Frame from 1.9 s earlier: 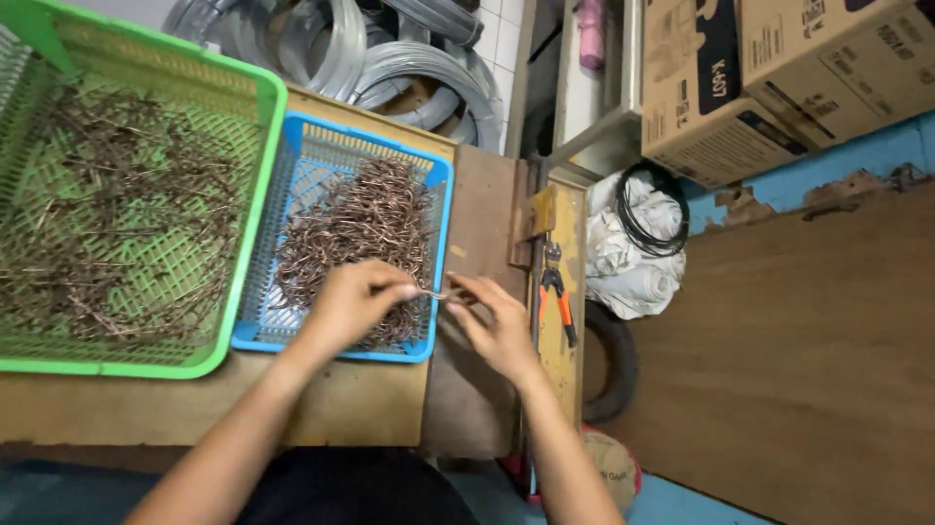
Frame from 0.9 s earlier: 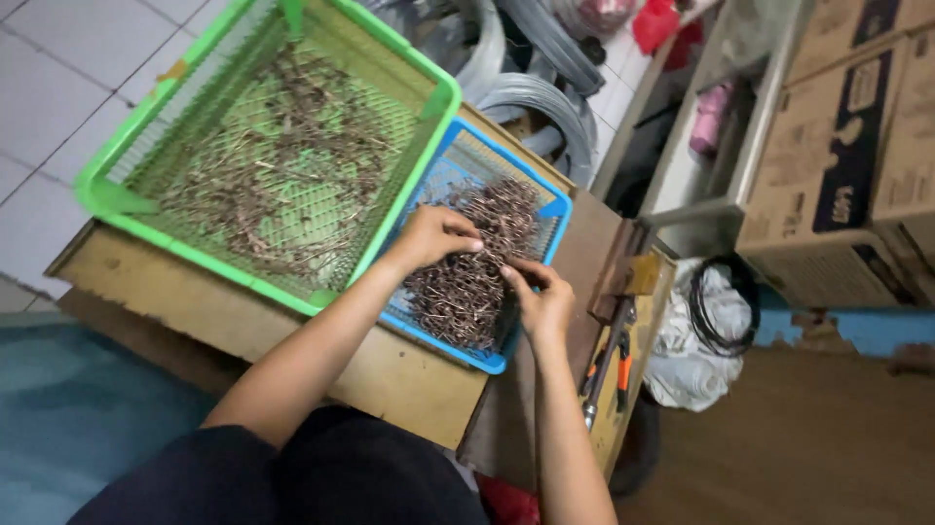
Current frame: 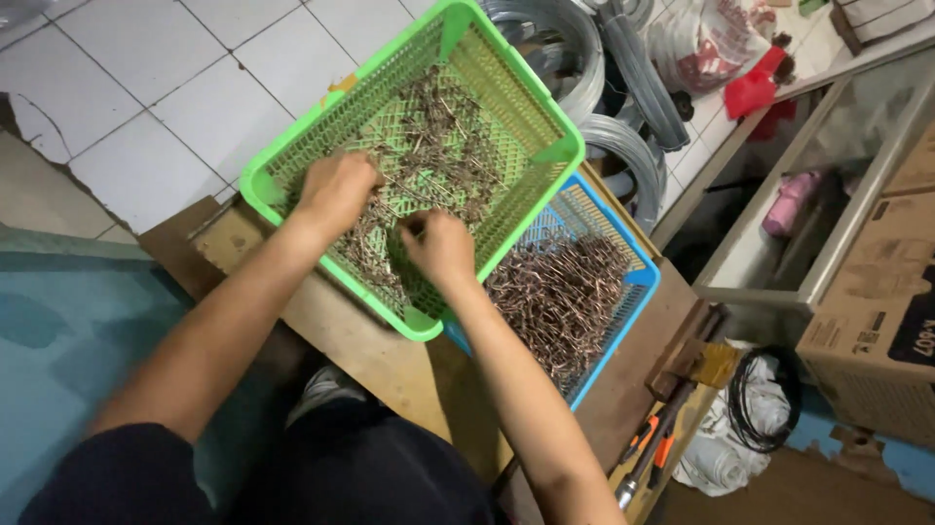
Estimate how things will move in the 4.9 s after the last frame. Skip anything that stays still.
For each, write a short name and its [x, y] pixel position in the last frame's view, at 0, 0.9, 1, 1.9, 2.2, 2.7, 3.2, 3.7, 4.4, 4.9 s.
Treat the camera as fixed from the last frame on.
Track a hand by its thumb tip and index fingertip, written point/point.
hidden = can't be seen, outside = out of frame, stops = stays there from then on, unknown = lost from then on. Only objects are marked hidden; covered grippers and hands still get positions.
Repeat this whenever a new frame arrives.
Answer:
metal bending lever with chrome handle: [646, 455] [646, 455] [646, 455] [646, 455] [646, 455] [646, 455] [646, 455] [647, 466] [680, 485] [683, 483]
small copper wire piece: hidden [434, 185] [434, 186] [438, 184] [452, 189] [588, 276] [687, 385] [669, 355] [671, 358] [682, 364]
left hand: [378, 187]/[372, 184] [418, 174]/[413, 158] [429, 178]/[428, 163] [424, 189]/[419, 164] [438, 212]/[448, 155] [567, 273]/[582, 272] [663, 371]/[667, 369] [655, 344]/[657, 344] [664, 356]/[662, 349] [679, 365]/[677, 362]
right hand: [402, 235]/[407, 229] [446, 193]/[444, 196] [440, 196]/[440, 196] [445, 186]/[448, 181] [462, 188]/[469, 188] [608, 281]/[602, 284] [676, 445]/[671, 446] [655, 463]/[629, 465] [682, 479]/[657, 482] [678, 464]/[660, 481]

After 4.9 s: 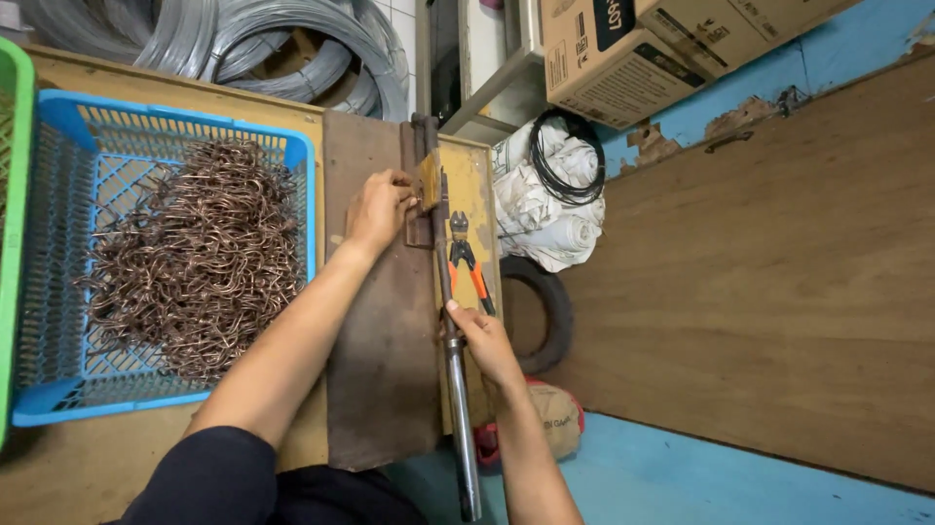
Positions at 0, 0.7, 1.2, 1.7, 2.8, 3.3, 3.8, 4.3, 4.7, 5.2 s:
metal bending lever with chrome handle: [450, 318] [442, 316] [445, 308] [436, 296] [439, 301] [440, 309] [442, 313] [439, 316] [471, 305] [469, 311]
small copper wire piece: [418, 201] [415, 200] [416, 197] hidden hidden hidden [420, 200] [416, 205] [412, 214] [417, 249]
left hand: [416, 204]/[414, 202] [413, 189]/[415, 187] [409, 195]/[415, 197] [414, 189]/[417, 182] [407, 191]/[415, 185] [418, 194]/[418, 189] [413, 191]/[419, 190] [410, 198]/[407, 197] [413, 222]/[415, 215] [404, 255]/[405, 250]
right hand: [445, 302]/[445, 329] [455, 278]/[408, 315] [450, 276]/[429, 331] [426, 267]/[409, 323] [440, 279]/[419, 331] [440, 284]/[419, 335] [443, 289]/[420, 338] [428, 319]/[448, 326] [457, 293]/[471, 301] [458, 312]/[473, 315]

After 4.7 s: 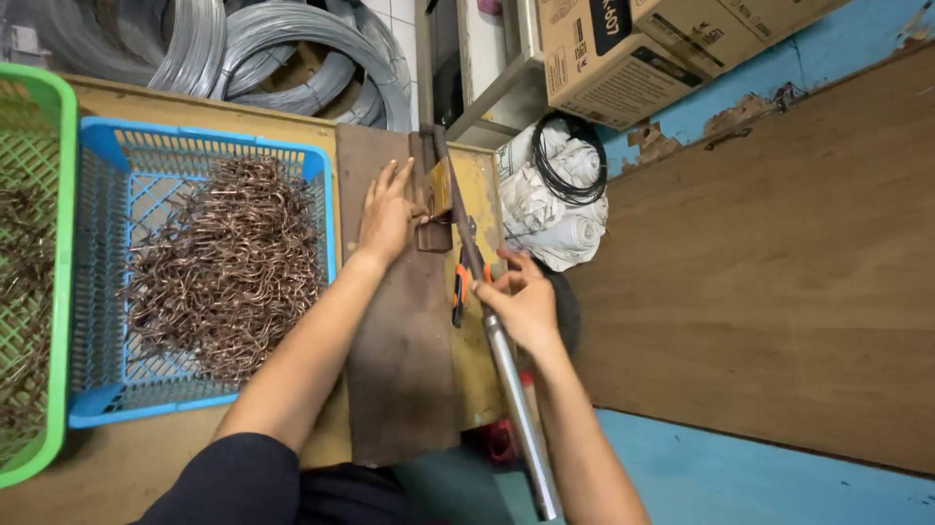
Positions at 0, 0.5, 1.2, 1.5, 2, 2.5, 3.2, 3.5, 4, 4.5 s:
metal bending lever with chrome handle: [485, 299] [483, 306] [442, 322] stops
small copper wire piece: [425, 216] [433, 249] [307, 377] [236, 370] [228, 348] hidden hidden hidden hidden hidden
left hand: [426, 224]/[428, 217] [420, 255]/[421, 250] [290, 390]/[293, 383] [206, 384]/[209, 373] [203, 354]/[201, 341] [165, 375]/[173, 362] outside outside outside outside
right hand: [472, 288]/[485, 296] [473, 307]/[487, 309] [384, 339]/[389, 318] [264, 375]/[264, 351] [257, 355]/[252, 343] [258, 347]/[273, 348] outside outside outside outside

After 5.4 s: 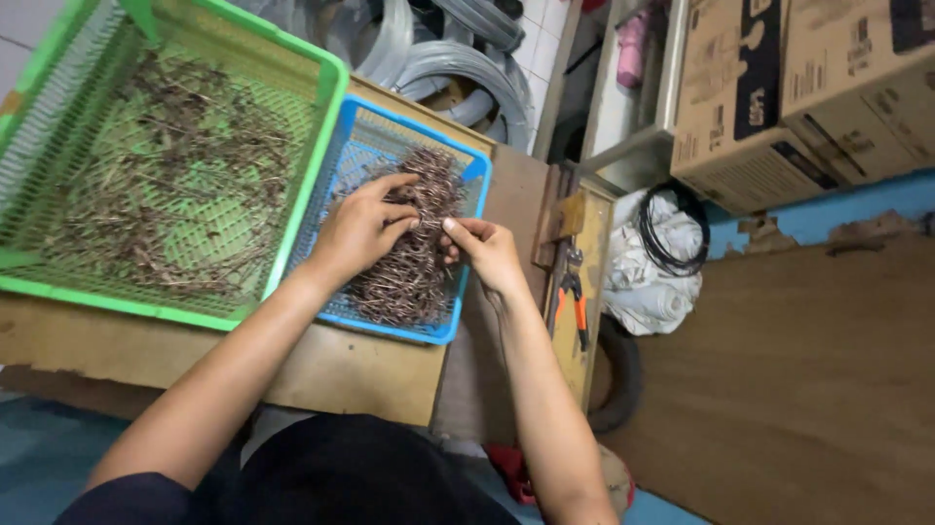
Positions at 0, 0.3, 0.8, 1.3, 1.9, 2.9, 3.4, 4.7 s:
metal bending lever with chrome handle: [548, 328] [548, 328] [560, 331] [591, 323] [571, 328] [570, 323] [563, 311] [568, 324]
small copper wire piece: [431, 222] [526, 234] [546, 221] [550, 228] [561, 226] [559, 226] hidden [560, 224]
left hand: [411, 225]/[416, 218] [501, 233]/[505, 228] [532, 220]/[533, 216] [537, 227]/[538, 222] [557, 229]/[557, 223] [557, 227]/[557, 222] [561, 221]/[558, 221] [557, 228]/[559, 226]
right hand: [448, 223]/[446, 225] [567, 262]/[565, 266] [571, 331]/[555, 344] [598, 322]/[589, 336] [572, 325]/[567, 342] [584, 290]/[560, 332] [567, 291]/[531, 333] [591, 307]/[563, 333]

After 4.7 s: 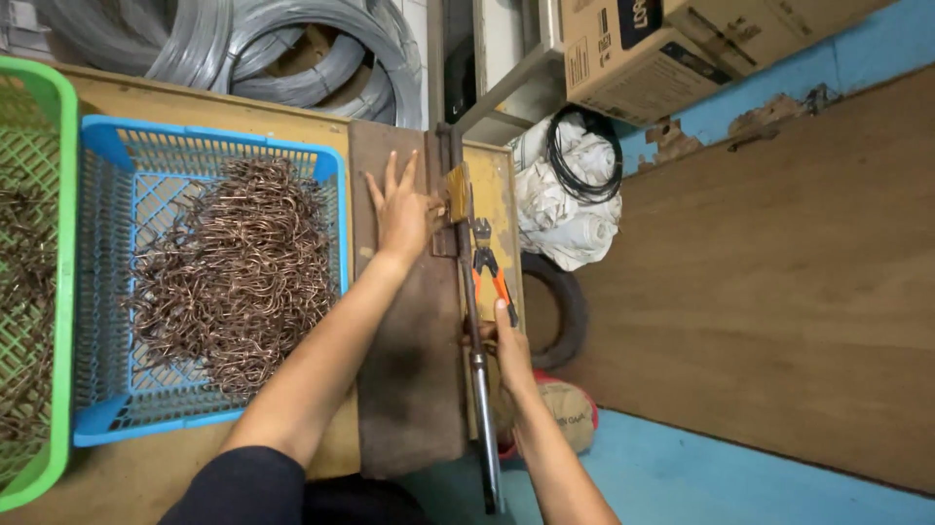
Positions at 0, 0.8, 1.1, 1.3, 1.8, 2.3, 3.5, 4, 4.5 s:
metal bending lever with chrome handle: [475, 328] [519, 322] [489, 335] [462, 329] [447, 305] stops
small copper wire piece: [443, 209] [445, 239] [444, 261] [442, 276] [282, 243] [245, 169] hidden hidden hidden
left hand: [440, 214]/[442, 211] [435, 242]/[435, 234] [430, 262]/[431, 258] [423, 280]/[429, 277] [254, 252]/[265, 243] [226, 172]/[220, 166] [208, 195]/[207, 188] outside outside
right hand: [495, 302]/[475, 334] [545, 269]/[508, 318] [514, 300]/[485, 337] [452, 326]/[456, 341] [306, 270]/[290, 239] [269, 180]/[259, 166] [292, 159]/[303, 165] outside outside

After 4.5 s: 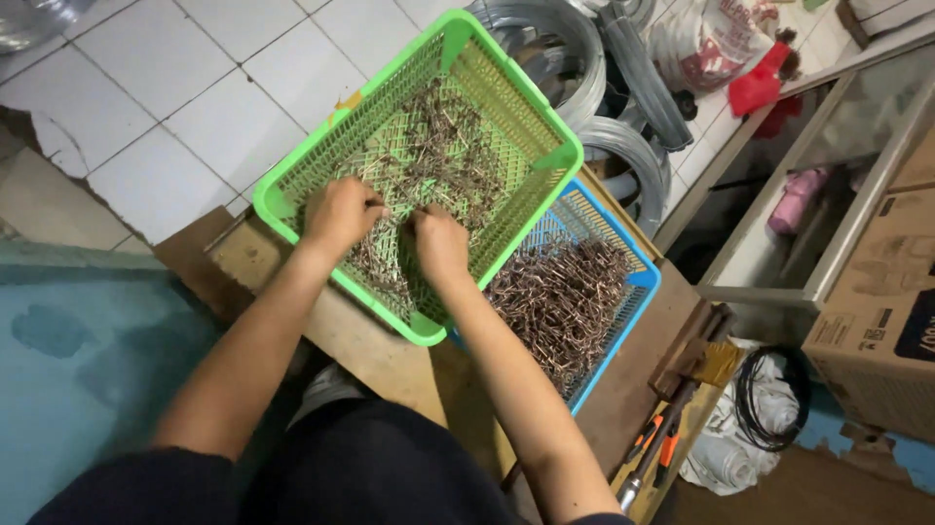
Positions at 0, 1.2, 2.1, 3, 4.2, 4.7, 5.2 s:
metal bending lever with chrome handle: [647, 456] [647, 456] [664, 472] [729, 495] [678, 474] [686, 472] [670, 454]
small copper wire piece: hidden [568, 281] [695, 361] [668, 354] [690, 370] [692, 368] hidden
left hand: [380, 213]/[382, 209] [550, 278]/[562, 275] [676, 353]/[676, 349] [651, 347]/[651, 329] [689, 369]/[685, 367] [696, 371]/[702, 351] [695, 369]/[697, 363]
right hand: [407, 230]/[412, 227] [585, 283]/[579, 282] [669, 467]/[646, 474] [721, 486]/[704, 499] [678, 467]/[647, 465] [701, 449]/[660, 477] [678, 440]/[633, 463]

